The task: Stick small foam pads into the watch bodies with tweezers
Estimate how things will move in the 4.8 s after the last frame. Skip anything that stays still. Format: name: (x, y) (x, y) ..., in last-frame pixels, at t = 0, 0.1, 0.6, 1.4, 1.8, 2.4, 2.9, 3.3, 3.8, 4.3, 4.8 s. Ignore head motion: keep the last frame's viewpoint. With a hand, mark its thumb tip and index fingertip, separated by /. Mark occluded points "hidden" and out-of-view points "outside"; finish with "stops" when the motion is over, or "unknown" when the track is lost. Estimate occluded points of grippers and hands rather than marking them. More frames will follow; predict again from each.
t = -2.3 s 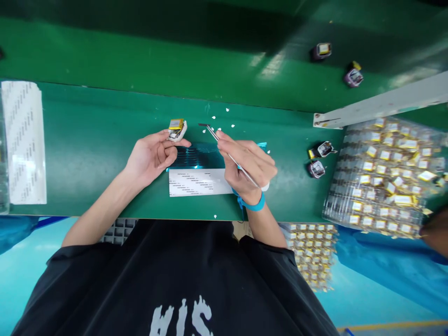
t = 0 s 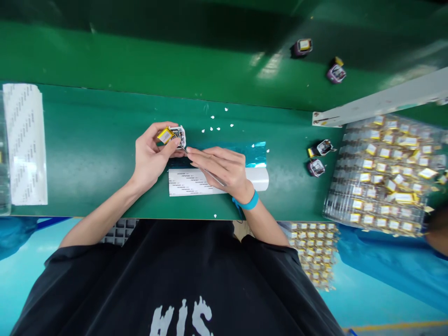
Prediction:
metal tweezers: (207, 168) (206, 165) (205, 167) (205, 139) (195, 144) (197, 142) (202, 150) (210, 166) (216, 195) (204, 184) (278, 28)
white watch body with battery: hidden hidden (124, 106) (32, 2) stops
left hand: (181, 139)/(176, 127) (178, 135)/(171, 120) (141, 106)/(138, 113) (187, 140)/(187, 130) (189, 142)/(190, 132) (185, 138)/(183, 130) (185, 143)/(184, 138) (186, 150)/(186, 148) (187, 170)/(185, 168) (182, 171)/(181, 169) unknown
right hand: (195, 163)/(187, 155) (197, 161)/(188, 152) (198, 161)/(187, 157) (192, 143)/(193, 130) (185, 147)/(185, 136) (185, 147)/(185, 137) (185, 153)/(185, 143) (193, 165)/(190, 161) (196, 183)/(190, 185) (191, 182)/(184, 178) (248, 87)/(206, 83)

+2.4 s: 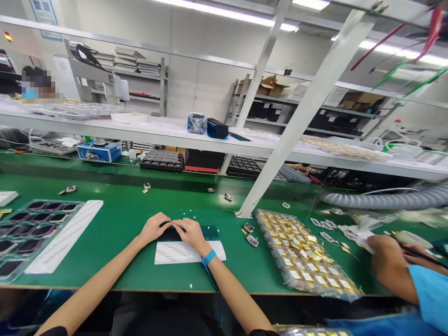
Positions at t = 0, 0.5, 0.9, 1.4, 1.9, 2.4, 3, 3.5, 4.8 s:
metal tweezers: (178, 226) (180, 229) (184, 231) (185, 237) (179, 233) (188, 185) (179, 163) (176, 166) (183, 160)
left hand: (171, 225)/(171, 221) (171, 223)/(171, 223) (171, 226)/(171, 228) (171, 228)/(170, 231) (170, 222)/(168, 228) (190, 172)/(188, 177) (184, 146)/(183, 154) (178, 149)/(183, 151) (188, 143)/(189, 153)
right hand: (171, 229)/(171, 223) (171, 229)/(171, 224) (175, 230)/(173, 229) (176, 235)/(172, 227) (173, 237)/(170, 224) (186, 192)/(179, 193) (182, 173)/(177, 174) (178, 175)/(173, 176) (182, 169)/(181, 180)

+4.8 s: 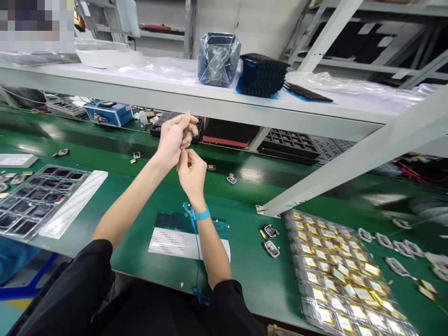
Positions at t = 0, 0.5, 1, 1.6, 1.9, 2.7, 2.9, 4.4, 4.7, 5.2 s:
metal tweezers: (186, 135) (186, 133) (180, 148) (156, 163) (156, 163) (156, 164) (156, 165) (239, 245) (238, 267) (230, 227)
purple watch body with battery: (231, 180) (231, 180) (231, 180) (231, 180) (231, 180) (231, 180) (231, 180) (231, 180) (210, 174) (199, 180)
left hand: (195, 104)/(195, 123) (197, 108)/(196, 121) (189, 111)/(191, 130) (147, 147)/(152, 150) (146, 148)/(151, 150) (148, 148)/(154, 148) (149, 149)/(151, 145) (209, 173)/(207, 174) (214, 177)/(215, 171) (209, 178)/(208, 175)
right hand: (182, 149)/(181, 164) (184, 147)/(182, 164) (175, 157)/(174, 170) (164, 170)/(159, 164) (169, 173)/(160, 166) (165, 175)/(159, 163) (166, 175)/(159, 163) (236, 239)/(233, 232) (234, 254)/(229, 243) (229, 217)/(212, 203)

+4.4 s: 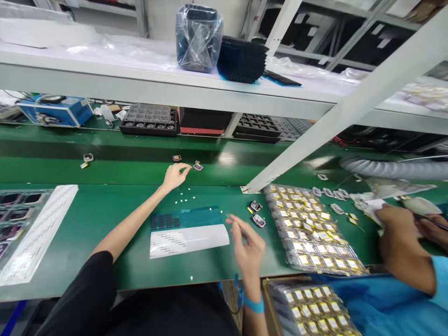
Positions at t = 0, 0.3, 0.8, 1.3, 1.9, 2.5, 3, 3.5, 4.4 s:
metal tweezers: (238, 229) (239, 247) (237, 217) (197, 173) (196, 172) (206, 212) (212, 235) (204, 236) (203, 236)
purple watch body with battery: (197, 167) (195, 167) (187, 173) (169, 177) (166, 175) (174, 181) (179, 254) (177, 251) (178, 249)
left hand: (196, 166)/(193, 167) (199, 169)/(199, 163) (195, 171)/(193, 167) (181, 177)/(176, 183) (163, 157)/(186, 167) (176, 176)/(175, 187) (176, 253)/(184, 249) (175, 249)/(184, 243) (176, 248)/(183, 243)
right hand: (235, 223)/(230, 217) (234, 237)/(226, 228) (233, 208)/(215, 198) (178, 171)/(177, 178) (172, 171)/(178, 178) (197, 170)/(186, 187) (210, 225)/(202, 237) (203, 227)/(199, 236) (203, 229)/(202, 236)

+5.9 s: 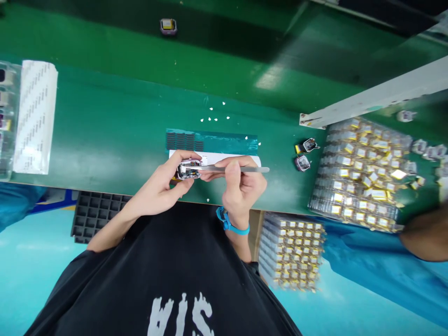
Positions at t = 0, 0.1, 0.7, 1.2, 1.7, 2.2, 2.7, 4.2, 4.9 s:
metal tweezers: (232, 169) (233, 170) (233, 169) (233, 169) (233, 170) (230, 174) (242, 182) (280, 136) (280, 71)
purple watch body with battery: (189, 169) (190, 170) (191, 173) (191, 173) (191, 172) (191, 171) (195, 167) (150, 57) (150, 57)
left hand: (194, 179)/(200, 162) (193, 180)/(200, 164) (191, 181)/(200, 165) (191, 180)/(200, 166) (190, 178)/(201, 164) (183, 171)/(202, 158) (183, 172)/(198, 155) (172, 82)/(171, 80) (173, 82)/(173, 91)
right hand: (231, 160)/(217, 166) (231, 160)/(217, 166) (230, 160)/(217, 167) (230, 161)/(216, 167) (228, 161)/(215, 167) (229, 168)/(213, 169) (257, 174)/(229, 175) (290, 129)/(279, 132) (290, 58)/(278, 60)

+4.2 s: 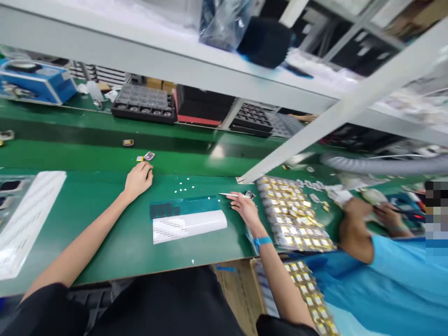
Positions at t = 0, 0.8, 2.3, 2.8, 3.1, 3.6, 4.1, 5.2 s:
metal tweezers: (232, 195) (218, 160) hidden (223, 157) (223, 157) (222, 155) (221, 153) (221, 148)
left hand: (155, 170)/(154, 169) (157, 172)/(156, 175) (165, 171)/(160, 171) (164, 172)/(162, 167) (164, 172)/(162, 166) (163, 169)/(161, 164) (175, 187)/(175, 185) (172, 228)/(187, 221)
right hand: (236, 191)/(231, 193) (220, 155)/(215, 155) unknown

